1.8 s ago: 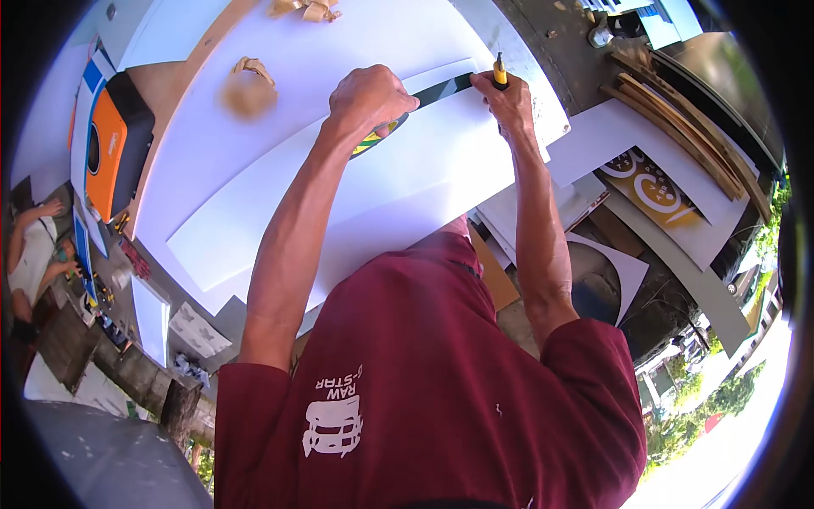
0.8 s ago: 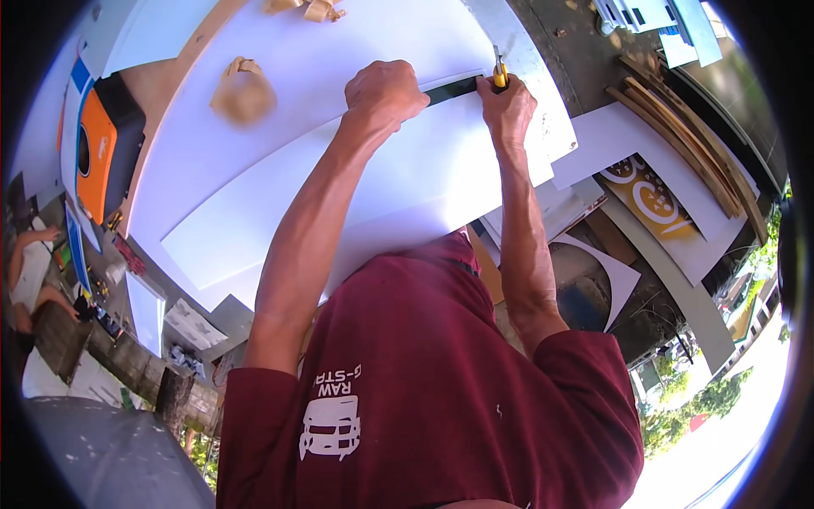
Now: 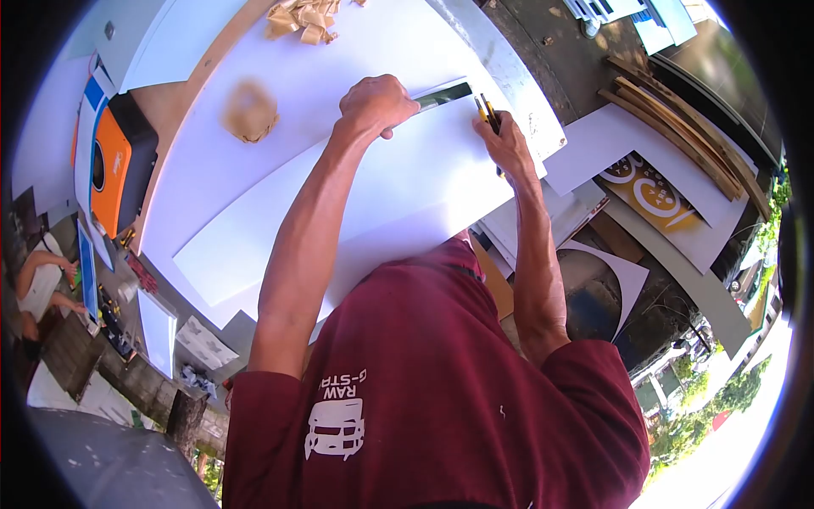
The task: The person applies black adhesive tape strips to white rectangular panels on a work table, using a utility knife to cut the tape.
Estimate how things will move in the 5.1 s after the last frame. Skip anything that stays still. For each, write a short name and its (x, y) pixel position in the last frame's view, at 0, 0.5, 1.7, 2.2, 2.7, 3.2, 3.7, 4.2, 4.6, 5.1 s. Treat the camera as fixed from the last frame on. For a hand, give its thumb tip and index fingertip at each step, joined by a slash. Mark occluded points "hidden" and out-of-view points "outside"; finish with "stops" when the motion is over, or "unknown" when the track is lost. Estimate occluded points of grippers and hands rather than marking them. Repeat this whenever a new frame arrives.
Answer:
black tape roll with yellow-green core: (382, 125) (380, 139) (407, 203) (425, 206) (425, 204) (427, 204) (426, 206) (425, 205) (424, 206) (389, 232)
yellow and black utility knife: (491, 122) (474, 110) (527, 188) (521, 180) (518, 172) (516, 161) (517, 164) (495, 183) (503, 208) (485, 211)
left hand: (412, 107)/(405, 115) (420, 107)/(411, 114) (455, 177)/(443, 178) (462, 181)/(449, 183) (458, 179)/(447, 179) (458, 179)/(448, 179) (460, 182)/(449, 183) (458, 182)/(447, 182) (460, 183)/(452, 183) (428, 206)/(424, 204)
right hand: (471, 122)/(489, 128) (467, 120)/(483, 115) (502, 170)/(503, 171) (498, 172)/(507, 169) (496, 171)/(507, 167) (490, 171)/(518, 164) (492, 167)/(522, 167) (490, 193)/(504, 194) (500, 216)/(513, 217) (462, 200)/(464, 197)

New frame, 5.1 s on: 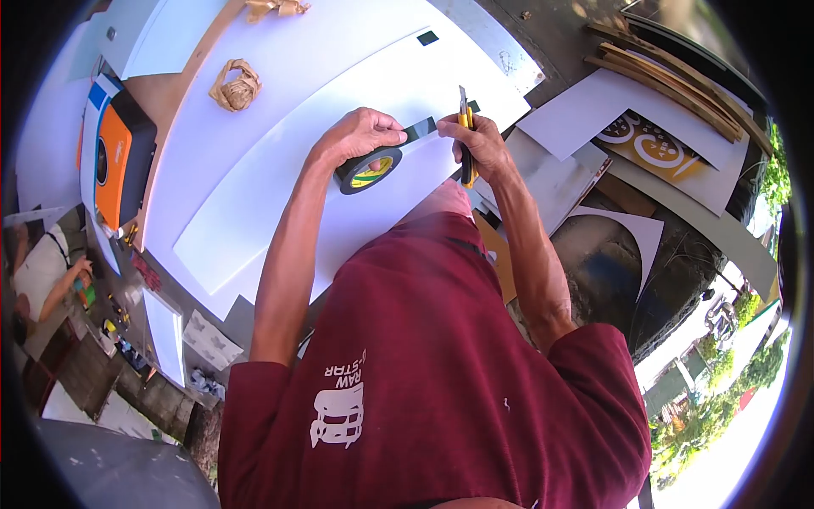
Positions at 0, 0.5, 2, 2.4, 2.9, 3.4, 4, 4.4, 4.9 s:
black tape roll with yellow-green core: (369, 169) (335, 231) (280, 221) (279, 223) (279, 224) (280, 222) (292, 218) (269, 237) (264, 189)
yellow and black utility knife: (467, 137) (421, 191) (360, 162) (356, 163) (352, 164) (361, 160) (350, 204) (340, 205) (325, 139)
left hand: (405, 136)/(402, 140) (366, 202)/(365, 203) (302, 200)/(299, 200) (302, 202)/(298, 202) (304, 204)/(300, 202) (302, 204)/(301, 205) (306, 200)/(303, 199) (285, 214)/(286, 209) (275, 165)/(273, 164)
right hand: (440, 127)/(443, 128) (395, 191)/(403, 189) (349, 178)/(363, 174) (345, 180)/(361, 174) (339, 181)/(364, 173) (341, 169)/(372, 167) (351, 216)/(368, 213) (309, 203)/(325, 196) (300, 143)/(311, 144)

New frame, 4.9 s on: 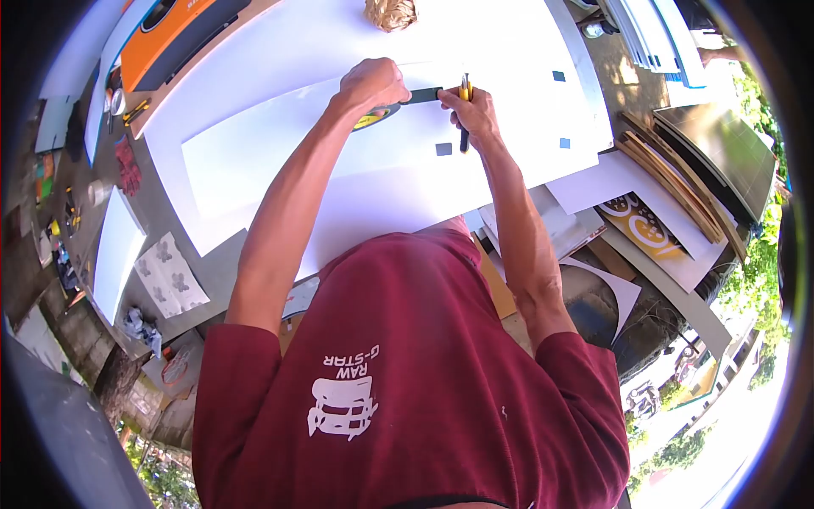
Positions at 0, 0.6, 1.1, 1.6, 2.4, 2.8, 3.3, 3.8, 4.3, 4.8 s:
black tape roll with yellow-green core: (373, 116) (389, 81) (390, 81) (389, 82) (389, 81) (346, 125) (314, 233) (284, 248) (243, 204) (243, 195)
yellow and black utility knife: (464, 104) (451, 65) (448, 61) (448, 64) (438, 86) (454, 123) (382, 203) (369, 205) (334, 178) (331, 169)
left hand: (406, 98)/(396, 97) (406, 66)/(400, 64) (408, 63)/(400, 60) (414, 69)/(401, 60) (410, 64)/(400, 59) (386, 98)/(379, 100) (338, 205)/(337, 200) (302, 222)/(304, 215) (261, 186)/(261, 178) (260, 186)/(258, 180)
right hand: (439, 94)/(444, 101) (433, 71)/(447, 77) (433, 71)/(449, 75) (429, 77)/(459, 79) (435, 97)/(448, 98) (423, 108)/(431, 121) (356, 199)/(365, 203) (344, 202)/(350, 208) (311, 176)/(320, 179) (314, 173)/(327, 175)

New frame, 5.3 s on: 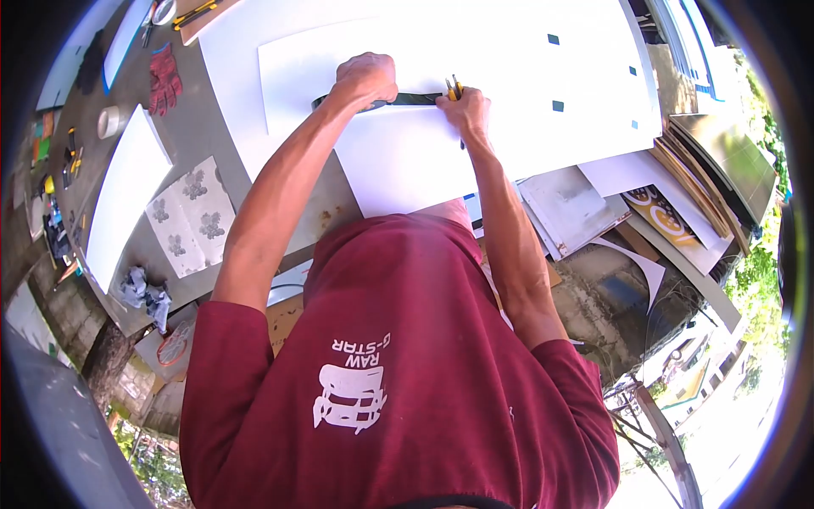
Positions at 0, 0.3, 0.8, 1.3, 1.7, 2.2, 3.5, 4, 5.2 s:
black tape roll with yellow-green core: (352, 102) (353, 104) (366, 105) (358, 106) (345, 115) (342, 106) (368, 39) (370, 38) (353, 34)
yellow and black utility knife: (455, 94) (458, 94) (454, 94) (437, 110) (462, 141) (465, 86) (448, 17) (443, 15) (450, 33)
left hand: (384, 95)/(374, 91) (383, 95)/(374, 95) (389, 99)/(383, 95) (390, 95)/(385, 93) (386, 93)/(382, 93) (385, 82)/(381, 81) (395, 19)/(380, 12) (396, 20)/(379, 12) (390, 12)/(383, 16)
right hand: (436, 98)/(450, 102) (429, 99)/(453, 106) (432, 104)/(460, 105) (431, 123)/(446, 121) (441, 141)/(452, 143) (430, 78)/(430, 81) (425, 24)/(444, 31) (427, 21)/(446, 27) (431, 31)/(447, 46)

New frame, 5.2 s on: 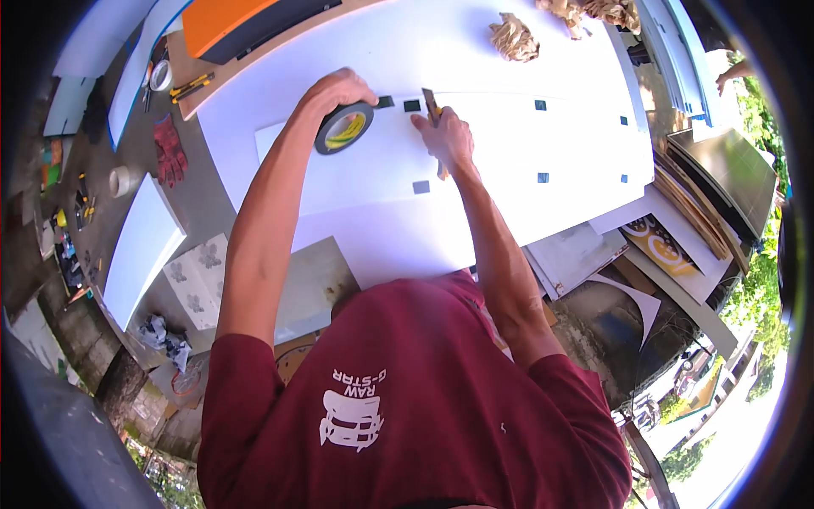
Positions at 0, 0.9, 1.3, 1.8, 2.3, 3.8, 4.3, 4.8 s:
black tape roll with yellow-green core: (342, 127) (300, 231) (257, 256) (234, 242) (228, 207) (220, 169) stops
yellow and black utility knife: (436, 117) (359, 187) (306, 219) (305, 212) (301, 182) (287, 120) (283, 118) (276, 122)
left hand: (376, 102)/(370, 103) (320, 200)/(321, 191) (281, 233)/(282, 215) (246, 228)/(250, 218) (243, 194)/(241, 189) (235, 146)/(232, 145) stops
right hand: (416, 117)/(434, 130) (333, 184)/(337, 190) (285, 220)/(295, 212) (281, 206)/(289, 203) (281, 185)/(293, 187) (269, 137)/(292, 121) stops

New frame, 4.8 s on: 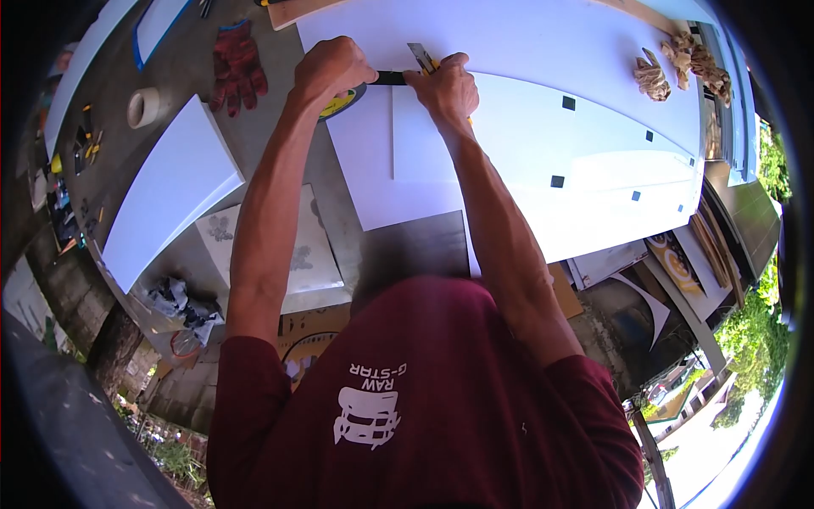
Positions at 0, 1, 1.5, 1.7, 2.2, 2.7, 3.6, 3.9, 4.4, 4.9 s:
black tape roll with yellow-green core: (340, 101) (335, 106) (334, 104) (332, 113) (311, 102) (342, 213) (342, 198) stops
yellow and black utility knife: (429, 65) (411, 94) (404, 119) (421, 128) (435, 92) (452, 199) (432, 179) (431, 178) (428, 176) (429, 199)
left hand: (371, 77)/(360, 75) (363, 78)/(351, 78) (362, 76)/(352, 76) (367, 91)/(355, 87) (359, 61)/(349, 63) (379, 186)/(371, 182) (382, 187)/(377, 178) (382, 187)/(376, 177) (388, 190)/(379, 179) (394, 192)/(381, 177)
right hand: (407, 79)/(449, 68) (399, 101)/(414, 103) (403, 135)/(414, 135) (410, 129)/(421, 140) (410, 96)/(433, 110) (419, 188)/(417, 185) (420, 190)/(428, 190) (420, 187)/(430, 189) (414, 191)/(432, 186) (415, 211)/(433, 203)

